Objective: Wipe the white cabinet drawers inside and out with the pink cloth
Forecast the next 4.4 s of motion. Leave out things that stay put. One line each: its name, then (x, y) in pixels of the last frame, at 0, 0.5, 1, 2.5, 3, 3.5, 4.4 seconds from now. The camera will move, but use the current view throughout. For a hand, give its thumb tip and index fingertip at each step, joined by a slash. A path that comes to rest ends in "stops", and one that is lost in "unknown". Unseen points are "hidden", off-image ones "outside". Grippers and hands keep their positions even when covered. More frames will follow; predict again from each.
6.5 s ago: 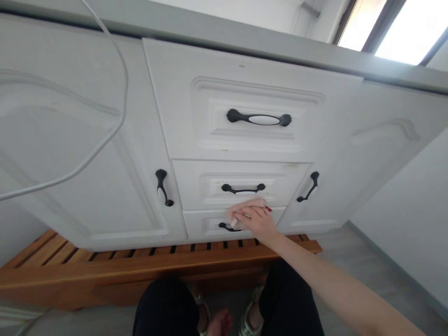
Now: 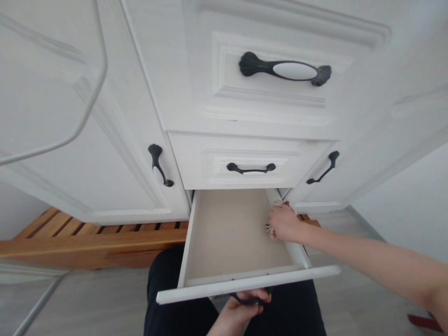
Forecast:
pink cloth: (276, 215) (243, 204) (217, 196) (235, 224) (230, 257) (252, 199) (196, 238)

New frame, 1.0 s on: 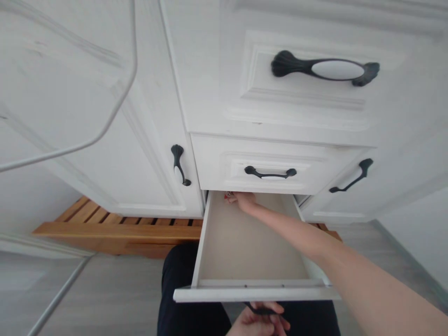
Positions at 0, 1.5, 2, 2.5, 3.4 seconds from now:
pink cloth: (230, 197) (247, 228) (242, 261) (266, 203) (210, 238)
left hand: (271, 333)/(280, 313) (272, 318)/(277, 310) (273, 315)/(276, 309) (270, 318)/(276, 309) (273, 323)/(279, 308)
right hand: (231, 194)/(230, 199) (254, 231)/(250, 231) (257, 260)/(250, 257) (261, 204)/(265, 204) (212, 246)/(212, 243)

